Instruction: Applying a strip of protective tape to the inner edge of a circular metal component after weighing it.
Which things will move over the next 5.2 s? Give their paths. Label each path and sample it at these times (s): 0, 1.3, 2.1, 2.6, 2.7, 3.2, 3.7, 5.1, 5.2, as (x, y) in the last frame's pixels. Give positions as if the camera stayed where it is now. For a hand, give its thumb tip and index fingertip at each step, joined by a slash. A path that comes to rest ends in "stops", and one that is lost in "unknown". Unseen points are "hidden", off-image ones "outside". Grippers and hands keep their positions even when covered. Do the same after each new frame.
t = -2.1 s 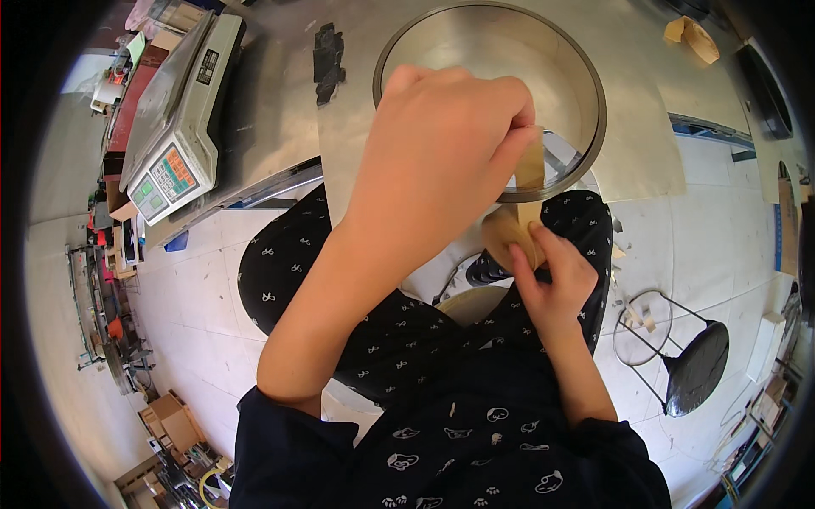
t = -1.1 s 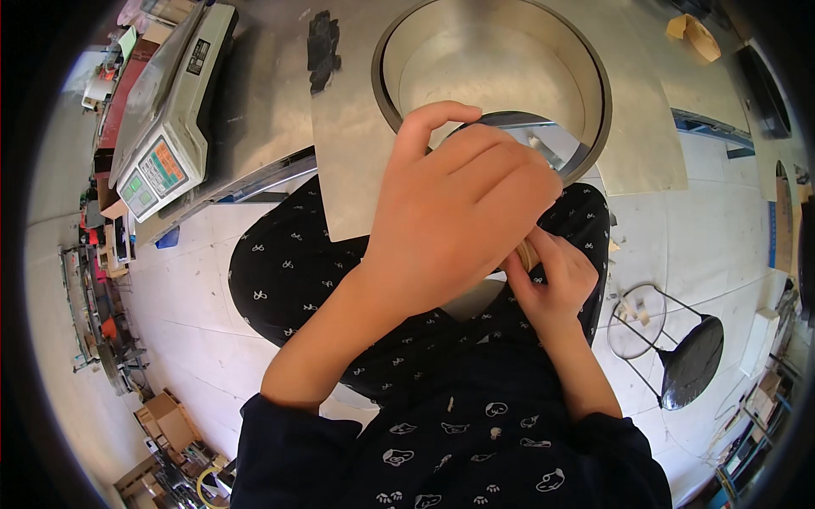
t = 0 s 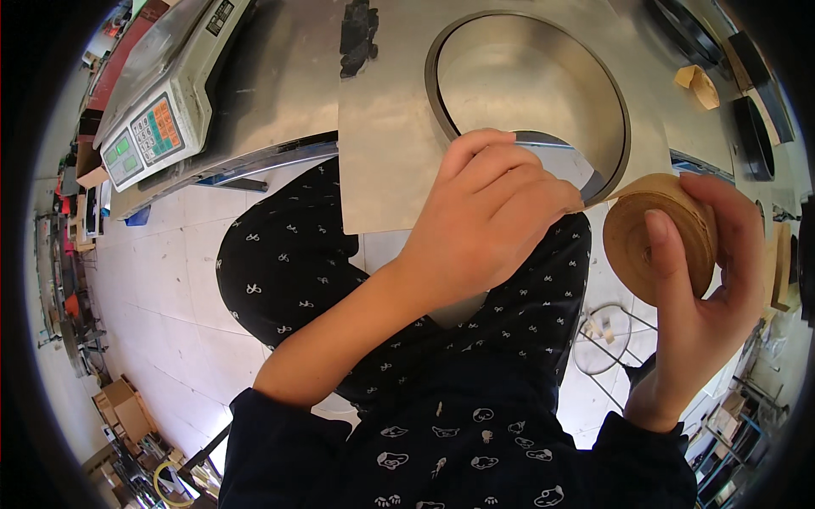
circular metal ring: (527, 117) (526, 111) (516, 110) (512, 117) (512, 116) (507, 118) stops
roll of brown paper tape: (660, 239) (564, 140) (545, 167) (539, 166) (535, 166) (515, 227) (515, 244) (536, 269) (536, 272)
left hand: (553, 214)/(566, 201) (490, 284)/(515, 282) (508, 142)/(549, 133) (502, 160)/(534, 156) (500, 165)/(531, 158) (500, 239)/(524, 228) (508, 272)/(528, 275) (530, 240)/(555, 195) (533, 237)/(554, 203)
right hand: (654, 218)/(681, 186) (571, 112)/(586, 94) (513, 101)/(533, 97) (607, 261)/(626, 245) (579, 277)/(601, 261) (502, 258)/(547, 237) (527, 263)/(543, 246) (541, 278)/(551, 258) (542, 284)/(550, 264)

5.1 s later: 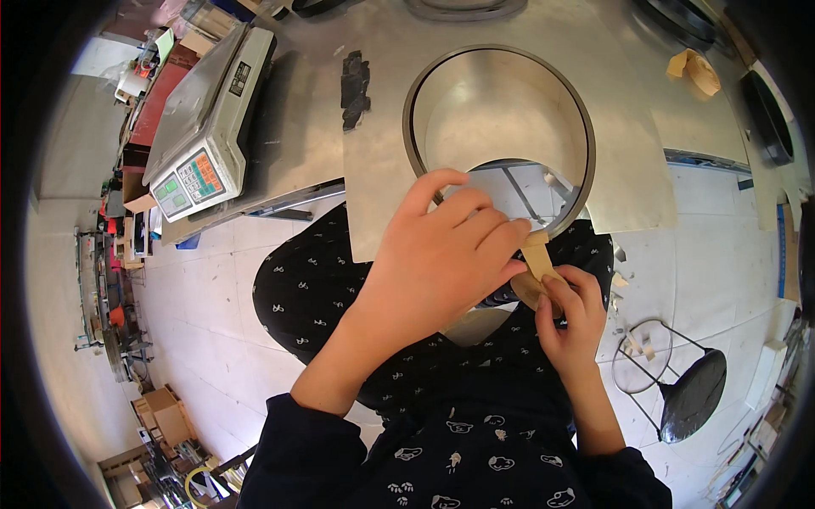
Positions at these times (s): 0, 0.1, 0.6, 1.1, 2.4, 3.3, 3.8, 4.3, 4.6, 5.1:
circular metal ring: (499, 146) (497, 147) (488, 154) (488, 159) (481, 163) (496, 156) (501, 154) (490, 156) stops
roll of brown paper tape: (535, 288) (535, 291) (526, 303) (543, 331) (511, 191) (521, 203) (523, 254) (541, 291) (576, 331) (573, 341)
left hand: (509, 261)/(525, 217) (514, 258)/(527, 225) (484, 255)/(499, 237) (484, 258)/(504, 236) (462, 363)/(485, 361) (501, 214)/(527, 195) (510, 264)/(532, 250) (517, 307)/(533, 298) (515, 276)/(519, 253) (512, 254)/(526, 238)
right hand: (543, 296)/(547, 276) (543, 302)/(546, 282) (523, 308)/(521, 289) (538, 333)/(532, 308) (510, 176)/(518, 138) (482, 467)/(518, 361) (597, 379)/(625, 323) (551, 309)/(567, 282) (574, 335)/(582, 313) (570, 345)/(572, 321)

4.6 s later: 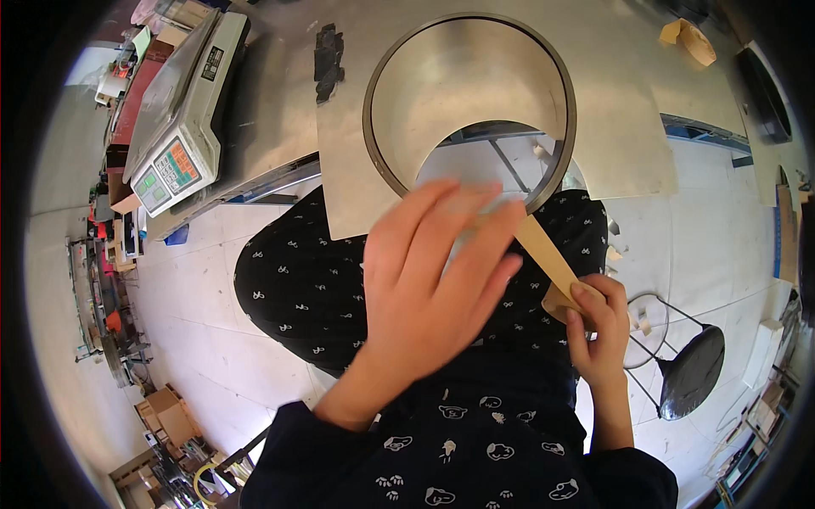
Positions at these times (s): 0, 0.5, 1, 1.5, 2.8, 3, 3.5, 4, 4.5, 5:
roll of brown paper tape: (569, 304) (567, 315) (627, 203) (600, 174) (505, 165) (526, 221) (541, 268) (540, 291) (513, 300) (526, 295)
left hand: (500, 245)/(502, 219) (496, 222)/(509, 204) (498, 225)/(512, 207) (502, 228)/(511, 211) (484, 172)/(507, 149) (517, 236)/(539, 219) (453, 350)/(457, 335) (389, 73)/(383, 52) (400, 38)/(400, 18) (482, 221)/(502, 195)
right hand: (568, 308)/(575, 284) (564, 319)/(565, 293) (611, 191)/(625, 129) (581, 158)/(589, 101) (579, 120)/(593, 93) (557, 270)/(593, 226) (555, 278)/(573, 260) (544, 296)/(557, 283) (510, 311)/(520, 295) (522, 296)/(528, 280)

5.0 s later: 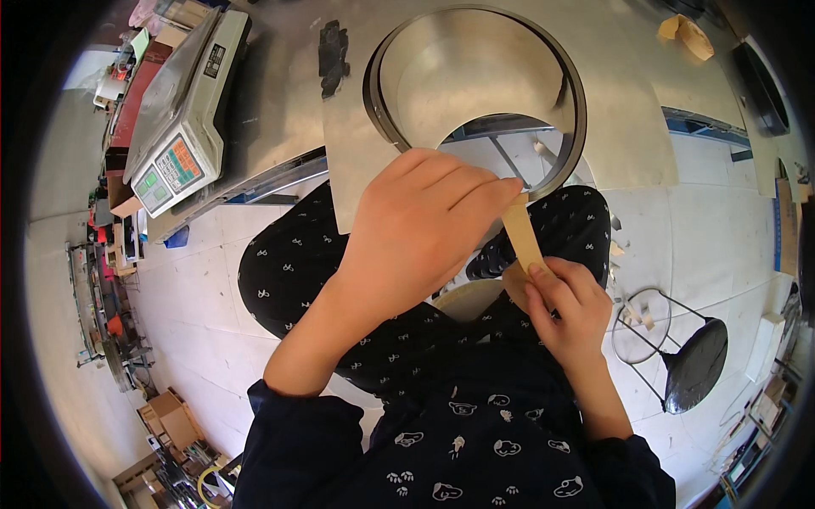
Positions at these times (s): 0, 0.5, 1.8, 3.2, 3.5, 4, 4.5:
roll of brown paper tape: (532, 288) (606, 266) (519, 168) (571, 302) (615, 326) (649, 219) (494, 115)
left hand: (490, 212)/(510, 186) (485, 215)/(501, 194) (475, 155)/(518, 135) (511, 326)/(507, 317) (507, 211)/(520, 184) (487, 220)/(498, 205) (482, 229)/(498, 210)
right hand: (529, 288)/(534, 272) (596, 255)/(618, 219) (494, 112)/(504, 95) (560, 303)/(575, 280) (605, 328)/(626, 298) (637, 206)/(675, 149) (489, 107)/(498, 85)

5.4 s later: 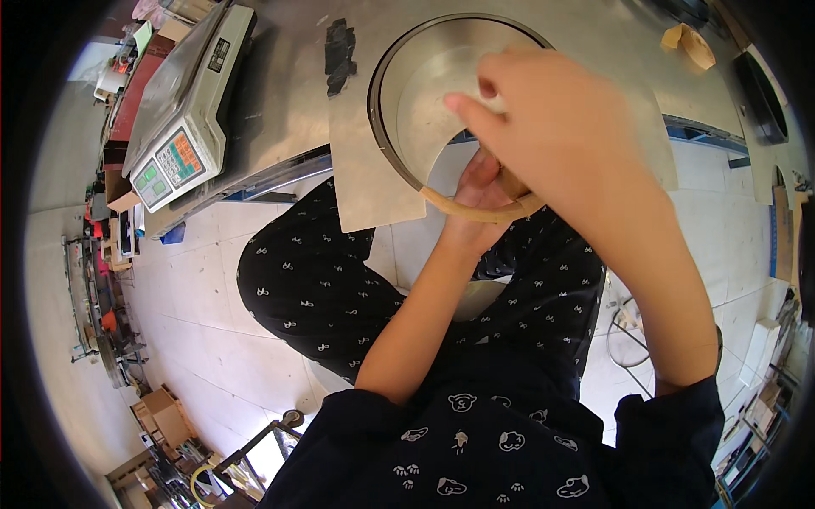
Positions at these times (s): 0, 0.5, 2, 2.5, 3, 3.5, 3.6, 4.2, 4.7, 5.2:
circular metal ring: (472, 117) (463, 119) (463, 119) (482, 110) (486, 114) (480, 112) (482, 112) (486, 114) (494, 113) (494, 112)
roll of brown paper tape: (512, 179) (530, 247) (545, 314) (545, 313) (546, 309) (547, 306) (543, 308) (645, 285) (656, 255) (549, 127)
left hand: (485, 156)/(512, 128) (520, 255)/(543, 240) (494, 56)/(477, 6) (577, 144)/(559, 131) (536, 67)/(538, 66) (515, 238)/(535, 199) (496, 227)/(518, 187) (497, 217)/(514, 200) (501, 214)/(517, 199) (500, 217)/(513, 205)
right hand: (479, 117)/(505, 104) (532, 270)/(562, 232) (542, 324)/(549, 304) (543, 323)/(549, 301) (544, 318)/(551, 298) (547, 315)/(553, 293) (542, 315)/(545, 293) (636, 291)/(666, 247) (635, 251)/(676, 198) (544, 101)/(553, 68)

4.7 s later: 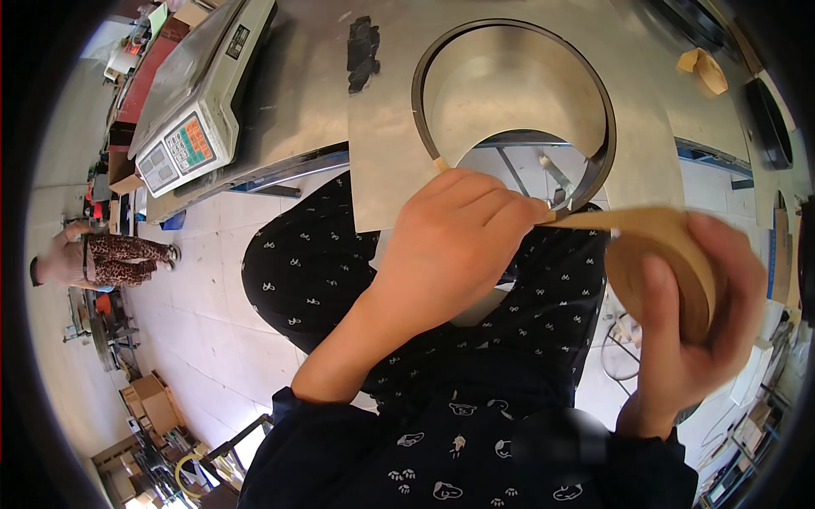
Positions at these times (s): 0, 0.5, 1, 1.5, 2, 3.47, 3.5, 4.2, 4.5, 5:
circular metal ring: (513, 123) (514, 123) (508, 121) (509, 120) (500, 125) (514, 106) (518, 109) (487, 112) stops
roll of brown paper tape: (665, 274) (572, 144) (529, 174) (534, 188) (526, 220) (554, 269) (560, 267) (520, 256) (550, 291) (607, 249)
left hand: (516, 224)/(535, 211) (516, 227)/(530, 216) (519, 278)/(535, 269) (512, 152)/(542, 129) (516, 226)/(534, 206) (521, 217)/(528, 195) (533, 216)/(538, 192) (490, 209)/(508, 184) (494, 209)/(512, 186) (499, 213)/(516, 195)
right hand: (645, 269)/(688, 223) (570, 119)/(581, 88) (524, 139)/(530, 125) (532, 140)/(545, 131) (624, 229)/(633, 210) (559, 274)/(568, 265) (568, 273)/(577, 260) (525, 260)/(530, 243) (551, 294)/(559, 270) (608, 234)/(619, 209)

